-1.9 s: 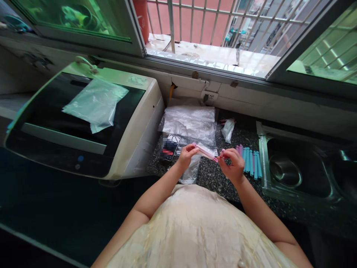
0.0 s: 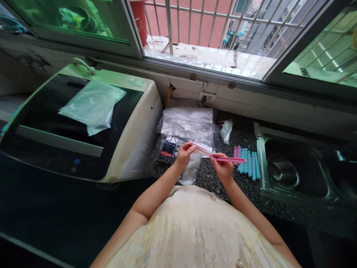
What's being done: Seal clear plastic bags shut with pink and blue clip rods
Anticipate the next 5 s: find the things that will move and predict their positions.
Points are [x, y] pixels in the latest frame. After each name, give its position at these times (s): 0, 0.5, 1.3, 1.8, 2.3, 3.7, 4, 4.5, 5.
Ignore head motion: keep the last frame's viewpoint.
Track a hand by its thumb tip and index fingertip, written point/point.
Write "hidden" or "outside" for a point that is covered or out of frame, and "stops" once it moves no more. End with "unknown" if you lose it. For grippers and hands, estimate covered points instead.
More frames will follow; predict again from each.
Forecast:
pink clip rod: [216, 158] [220, 155] [223, 156] [215, 157] [213, 159] [203, 155] stops
left hand: [196, 146]/[194, 146] [196, 147]/[194, 150] [195, 145]/[195, 148] [198, 145]/[197, 147] [194, 142]/[192, 151] [196, 143]/[194, 151] stops
right hand: [212, 158]/[212, 156] [218, 156]/[219, 154] [221, 157]/[222, 155] [214, 159]/[214, 158] [213, 162]/[213, 161] [208, 158]/[206, 155] [204, 156]/[203, 154] stops

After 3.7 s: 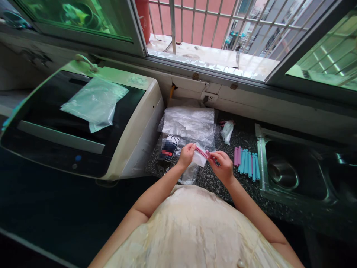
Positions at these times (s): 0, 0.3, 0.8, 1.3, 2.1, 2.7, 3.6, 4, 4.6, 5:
left hand: [198, 143]/[195, 151] [199, 143]/[196, 151] [200, 145]/[197, 153] [203, 148]/[198, 151] [206, 152]/[201, 154] stops

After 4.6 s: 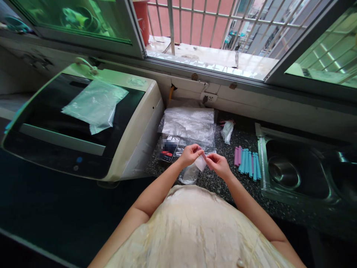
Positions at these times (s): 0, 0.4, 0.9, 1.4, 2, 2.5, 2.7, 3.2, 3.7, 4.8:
pink clip rod: [205, 158] [205, 157] [206, 157] [216, 158] [238, 164] [251, 161] [250, 160] [250, 161] hidden hidden
long clear plastic bag: [192, 170] [192, 171] [193, 171] [200, 173] [216, 176] [219, 176] [219, 177] [218, 178] [212, 171] [192, 155]
left hand: [205, 151]/[200, 153] [205, 150]/[200, 153] [206, 149]/[201, 153] [217, 151]/[212, 152] [238, 159]/[234, 161] [238, 162]/[236, 161] [239, 165]/[238, 161] [236, 165]/[236, 163] [227, 154]/[230, 155] [208, 131]/[210, 129]
right hand: [205, 158]/[205, 160] [205, 158]/[205, 160] [207, 162]/[208, 160] [218, 164]/[218, 164] [241, 168]/[240, 170] [252, 166]/[252, 167] [252, 165]/[252, 167] [251, 165]/[252, 166] [238, 155]/[235, 154] [232, 139]/[231, 139]

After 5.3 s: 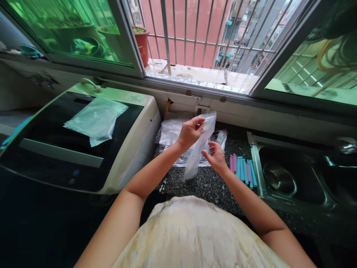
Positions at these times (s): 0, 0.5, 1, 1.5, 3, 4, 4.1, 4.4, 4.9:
long clear plastic bag: [197, 147] [197, 134] [191, 116] [184, 122] [190, 127] [187, 125] stops
left hand: [204, 125]/[207, 122] [201, 110]/[203, 107] [173, 109]/[172, 108] [167, 124]/[167, 124] [165, 129]/[165, 129] [203, 131]/[203, 131] [211, 131]/[211, 132] [214, 130]/[213, 131] [215, 132]/[213, 133]
right hand: [202, 150]/[208, 144] [200, 137]/[203, 136] [210, 109]/[208, 110] [199, 120]/[198, 118] [215, 123]/[215, 124] [233, 134]/[232, 135] [232, 133]/[231, 134] [229, 131]/[228, 130] [226, 132]/[224, 131]

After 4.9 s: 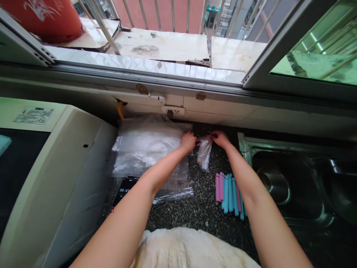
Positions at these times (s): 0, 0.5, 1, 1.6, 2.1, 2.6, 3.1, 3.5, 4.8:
pink clip rod: [205, 138] [211, 138] [202, 172] [172, 240] [160, 264] [161, 261] [163, 247] [158, 246] [154, 254]
small clear plastic bag: [204, 154] [208, 157] [196, 194] [155, 266] outside outside outside outside outside
left hand: [196, 140]/[195, 141] [201, 141]/[199, 142] [186, 173]/[186, 173] [149, 243]/[155, 235] [134, 267]/[143, 265] [136, 267]/[144, 263] [133, 237]/[139, 230] [138, 238]/[149, 236] [140, 233]/[141, 245]
right hand: [211, 137]/[209, 135] [221, 137]/[220, 135] [216, 176]/[216, 169] [189, 241]/[190, 228] outside/[165, 254] [167, 267]/[169, 260] [169, 258]/[172, 254] [166, 256]/[168, 253] outside/[152, 259]

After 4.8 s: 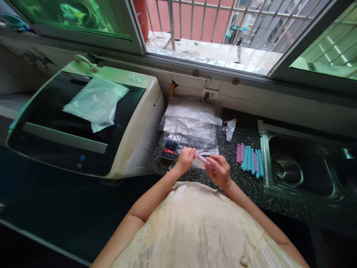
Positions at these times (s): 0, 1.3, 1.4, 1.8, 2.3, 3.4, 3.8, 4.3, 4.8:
left hand: [195, 148]/[193, 158] [199, 150]/[196, 160] [199, 150]/[196, 160] [199, 149]/[197, 158] [199, 149]/[196, 158] [198, 149]/[196, 158] [197, 148]/[196, 157] [201, 157]/[201, 156] [201, 158]/[201, 156]

